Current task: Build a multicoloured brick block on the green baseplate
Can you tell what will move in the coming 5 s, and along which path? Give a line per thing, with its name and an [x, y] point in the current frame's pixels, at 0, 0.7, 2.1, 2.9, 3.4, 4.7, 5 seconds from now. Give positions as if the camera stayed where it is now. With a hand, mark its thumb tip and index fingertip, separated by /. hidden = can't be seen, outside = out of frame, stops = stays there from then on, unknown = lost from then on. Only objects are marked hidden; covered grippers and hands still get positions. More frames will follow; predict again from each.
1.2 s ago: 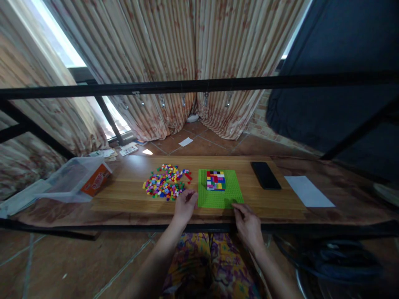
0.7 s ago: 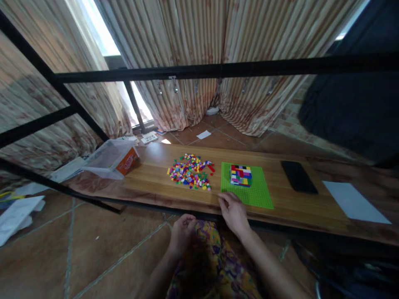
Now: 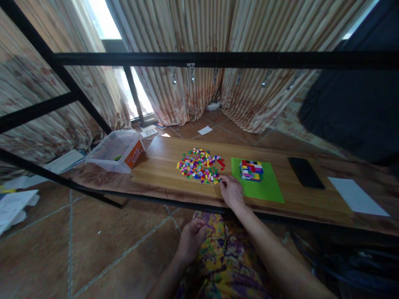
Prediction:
small dark brick: hidden [215, 178] [260, 169] [258, 169] [251, 170] hidden hidden
left hand: [207, 227]/[206, 228] [219, 230]/[217, 231] [248, 179]/[252, 170] [243, 182]/[250, 171] [244, 181]/[250, 171] [247, 178]/[252, 171] [248, 178]/[252, 171]
right hand: [222, 182]/[218, 178] [217, 181]/[214, 183] [265, 170]/[259, 169] [264, 169]/[257, 170] [257, 170]/[252, 172] [259, 169]/[257, 169] [258, 168]/[256, 169]

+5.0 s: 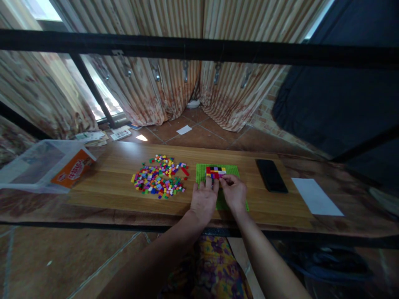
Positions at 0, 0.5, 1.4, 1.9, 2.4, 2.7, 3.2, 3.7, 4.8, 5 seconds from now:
small yellowish brick: hidden hidden hidden hidden hidden hidden [167, 188] [217, 189] [219, 179] [218, 179]
left hand: [211, 190]/[216, 181] [187, 215]/[193, 207] [177, 212]/[180, 212] [176, 213]/[180, 213] [174, 214]/[179, 215] [174, 215]/[178, 216] [174, 212]/[179, 213] [175, 210]/[179, 210] stops
right hand: [222, 178]/[221, 178] [214, 207]/[210, 206] [183, 192]/[180, 189] [181, 184]/[177, 183] [167, 193]/[162, 192] [167, 190]/[167, 193] [167, 186]/[167, 190] [219, 190]/[218, 191] [215, 181]/[220, 183] [215, 179]/[218, 182]

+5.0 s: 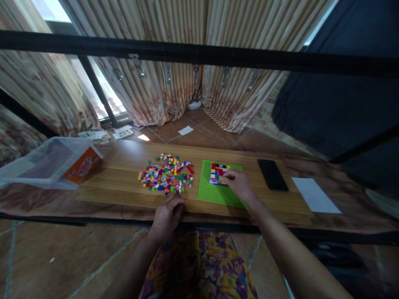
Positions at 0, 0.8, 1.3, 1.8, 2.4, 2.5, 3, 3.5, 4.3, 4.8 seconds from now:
left hand: [182, 206]/[186, 205] [214, 192]/[220, 179] [215, 186]/[219, 178] [208, 185]/[211, 169] [215, 199]/[213, 178] [214, 200]/[214, 179] [215, 201]/[216, 180] [182, 208]/[186, 196] [179, 207]/[185, 200] [179, 207]/[185, 200]
right hand: [220, 177]/[222, 180] [227, 185]/[220, 180] [227, 184]/[220, 178] [235, 190]/[235, 181] [231, 190]/[232, 178] [230, 190]/[229, 177] [222, 193]/[217, 181] [199, 181]/[194, 179] [197, 172]/[194, 172] [192, 171]/[189, 170]

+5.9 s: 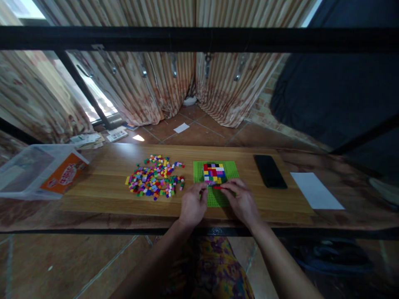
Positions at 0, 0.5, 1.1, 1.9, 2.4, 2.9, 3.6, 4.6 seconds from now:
long yellow brick: [127, 180] [127, 180] [127, 180] [127, 180] [127, 180] [127, 180] [126, 178] [186, 190]
left hand: [205, 191]/[209, 187] [208, 180]/[203, 171] [212, 180]/[207, 171] [180, 207]/[181, 203] [170, 207]/[174, 206] [170, 210]/[174, 210] [130, 185]/[128, 170] [188, 197]/[184, 179]
right hand: [223, 188]/[220, 188] [219, 182]/[217, 182] [220, 183]/[218, 186] [223, 204]/[219, 201] [184, 200]/[180, 199] [174, 197]/[170, 194] [175, 194]/[171, 194] [189, 196]/[188, 190]

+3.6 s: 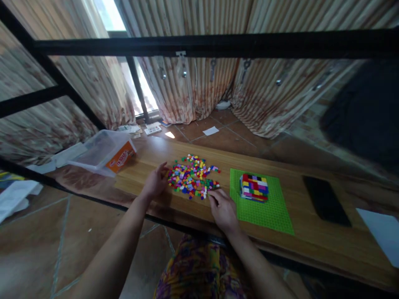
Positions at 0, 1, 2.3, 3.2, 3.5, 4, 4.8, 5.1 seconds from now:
long yellow brick: [166, 170] [230, 197] [266, 192] hidden hidden hidden [263, 194] [263, 194]
left hand: [169, 177]/[169, 163] [230, 204]/[229, 185] [259, 202]/[264, 190] [255, 203]/[262, 191] [255, 203]/[261, 191] [255, 204]/[264, 190] [180, 204]/[182, 197] [179, 192]/[179, 187]
right hand: [212, 197]/[206, 195] [233, 204]/[230, 197] [273, 189]/[269, 195] [275, 187]/[269, 194] [271, 189]/[267, 193] [280, 190]/[274, 196] [245, 219]/[241, 218] [236, 222]/[232, 220]

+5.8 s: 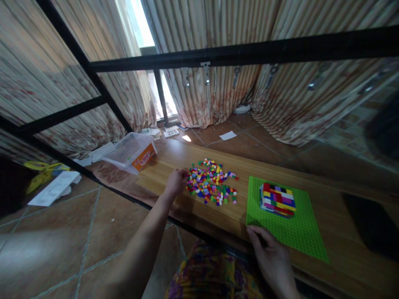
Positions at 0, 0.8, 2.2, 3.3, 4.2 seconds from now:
magenta brick: [186, 177] [257, 217] [285, 204] [287, 202] [284, 207]
left hand: [186, 177]/[188, 176] [256, 217]/[258, 216] [277, 219]/[286, 205] [273, 218]/[282, 206] [201, 200]/[201, 205]
right hand: [250, 232]/[246, 229] [261, 225]/[257, 217] [291, 207]/[286, 205] [294, 204]/[292, 202] [240, 216]/[234, 213]

